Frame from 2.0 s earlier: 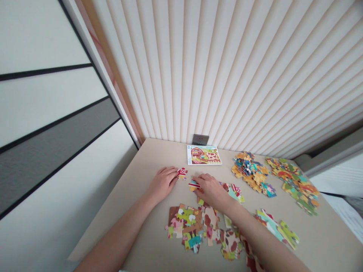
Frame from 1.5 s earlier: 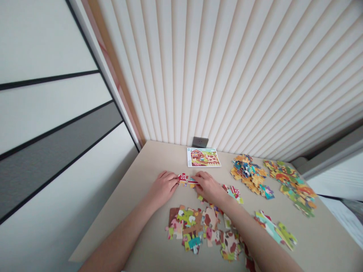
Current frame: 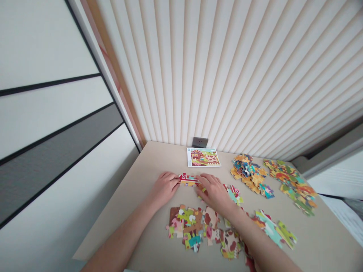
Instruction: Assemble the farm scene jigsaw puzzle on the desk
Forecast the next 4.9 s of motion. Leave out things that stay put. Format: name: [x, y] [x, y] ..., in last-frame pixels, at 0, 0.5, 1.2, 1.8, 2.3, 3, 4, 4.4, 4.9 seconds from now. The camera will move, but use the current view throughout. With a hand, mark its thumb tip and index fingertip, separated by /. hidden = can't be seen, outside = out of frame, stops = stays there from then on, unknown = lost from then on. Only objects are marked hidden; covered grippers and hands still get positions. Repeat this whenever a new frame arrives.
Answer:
barn puzzle piece with bird and red wall: hidden hidden [214, 202] [214, 202] [214, 202] [214, 202] [214, 202] [215, 203] [190, 186]
right hand: [199, 189]/[194, 178] [202, 210]/[198, 194] [222, 196]/[221, 183] [229, 197]/[226, 187] [234, 191]/[230, 184] [230, 192]/[228, 183] [229, 200]/[223, 189] [221, 211]/[214, 196] [187, 192]/[192, 184]

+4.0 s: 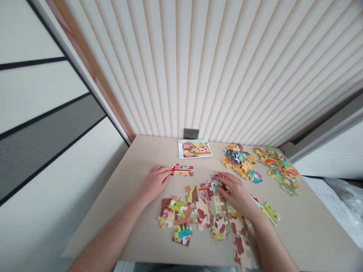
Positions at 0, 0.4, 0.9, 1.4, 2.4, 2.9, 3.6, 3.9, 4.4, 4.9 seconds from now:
barn puzzle piece with bird and red wall: [205, 191] [207, 191] [182, 177] [177, 182] [185, 179] stops
left hand: [170, 175]/[175, 174] [169, 175]/[175, 174] [171, 176]/[176, 173] [171, 177]/[177, 175] [170, 177]/[176, 174] [174, 181]/[181, 176] [177, 184]/[184, 180] [170, 177]/[177, 173] stops
right hand: [219, 187]/[214, 178] [212, 198]/[204, 186] [178, 183]/[183, 176] [181, 187]/[177, 179] [189, 186]/[187, 184] [190, 186]/[186, 182] [198, 183]/[192, 175] [229, 181]/[225, 175] [224, 191]/[221, 181] [220, 179]/[219, 173]

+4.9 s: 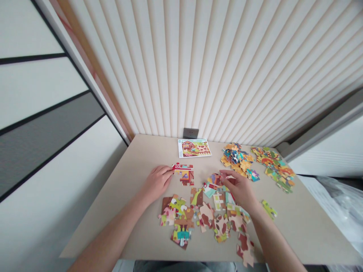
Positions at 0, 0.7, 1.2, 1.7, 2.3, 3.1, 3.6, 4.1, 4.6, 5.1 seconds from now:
barn puzzle piece with purple bird: [215, 180] [186, 180] [178, 179] [177, 178] [177, 177] [178, 177] [176, 177] stops
left hand: [171, 176]/[177, 173] [182, 191]/[184, 176] [173, 188]/[175, 179] [174, 186]/[177, 173] [172, 184]/[174, 176] [176, 186]/[183, 179] [173, 184]/[176, 170] [170, 187]/[174, 171] [170, 185]/[175, 172] [170, 210]/[178, 197]
right hand: [220, 177]/[218, 172] [189, 185]/[189, 174] [198, 180]/[195, 178] [197, 183]/[192, 182] [197, 185]/[192, 183] [196, 185]/[192, 185] [195, 191]/[188, 184] [192, 194]/[186, 187] [195, 190]/[188, 184] [218, 223]/[208, 214]

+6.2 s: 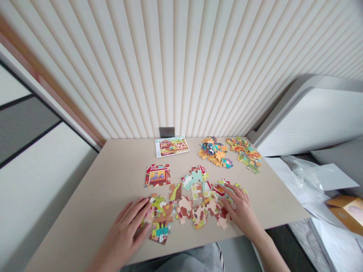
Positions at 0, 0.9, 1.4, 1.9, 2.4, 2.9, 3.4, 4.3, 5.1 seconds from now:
sky puzzle piece with red roof slope: [208, 188] [209, 183] [207, 174] [162, 182] [159, 164] [154, 162] [152, 162] [151, 163] [146, 162]
left hand: [148, 223]/[153, 203] [148, 223]/[154, 203] [152, 213]/[158, 194] [164, 192]/[166, 173] [154, 168]/[153, 154] [150, 175]/[148, 164] [150, 175]/[151, 166] [148, 177]/[151, 168] [143, 176]/[146, 167]
right hand: [224, 198]/[220, 188] [214, 181]/[206, 175] [211, 174]/[210, 172] [166, 185]/[166, 177] [168, 164]/[164, 164] [161, 161]/[160, 161] [161, 165]/[158, 165] [158, 171]/[154, 166] [202, 167]/[198, 166]

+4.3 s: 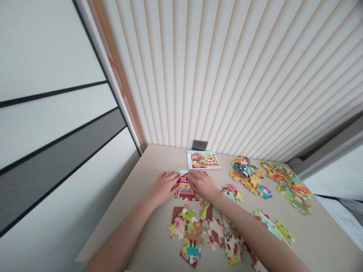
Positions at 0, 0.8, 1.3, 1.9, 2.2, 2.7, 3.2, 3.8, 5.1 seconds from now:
pale blue sky puzzle piece: hidden [218, 201] [218, 201] [218, 201] [216, 202] [216, 197] [211, 184] [212, 180] [219, 180]
left hand: [180, 187]/[183, 178] [175, 185]/[178, 176] [173, 185]/[176, 176] [163, 212]/[168, 199] [164, 220]/[170, 205] [174, 241]/[176, 210] [174, 234]/[178, 209] [174, 235]/[178, 209] [188, 253]/[187, 216]
right hand: [189, 182]/[186, 177] [236, 190]/[230, 187] [247, 204]/[243, 198] [221, 209]/[217, 198] [216, 212]/[212, 197] [217, 207]/[211, 189] [214, 189]/[204, 178] [215, 185]/[210, 179] [233, 215]/[226, 202]

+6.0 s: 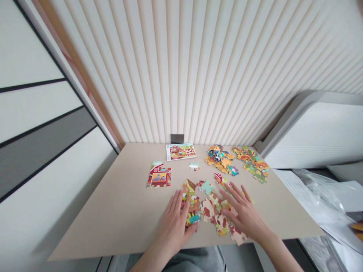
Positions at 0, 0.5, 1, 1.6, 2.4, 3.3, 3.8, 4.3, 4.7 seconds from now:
brown corner puzzle piece with pink pig: hidden hidden hidden [191, 201] [195, 202] [147, 218] [149, 218] stops
pile of loose farm puzzle pieces: [209, 208] [209, 204] [216, 199] stops
left hand: [196, 223]/[191, 195] [174, 210]/[178, 193] [178, 213]/[184, 198] [191, 209]/[194, 193] [192, 208]/[196, 192] [138, 225]/[144, 208] [140, 227]/[145, 209] [177, 241]/[187, 228] [195, 245]/[201, 225]
right hand: [224, 209]/[218, 191] [231, 209]/[226, 191] [199, 224]/[191, 210] [200, 211]/[197, 201] [201, 209]/[202, 194] [190, 227]/[183, 217] [198, 240]/[189, 230] [233, 234]/[229, 225] [256, 224]/[259, 214]

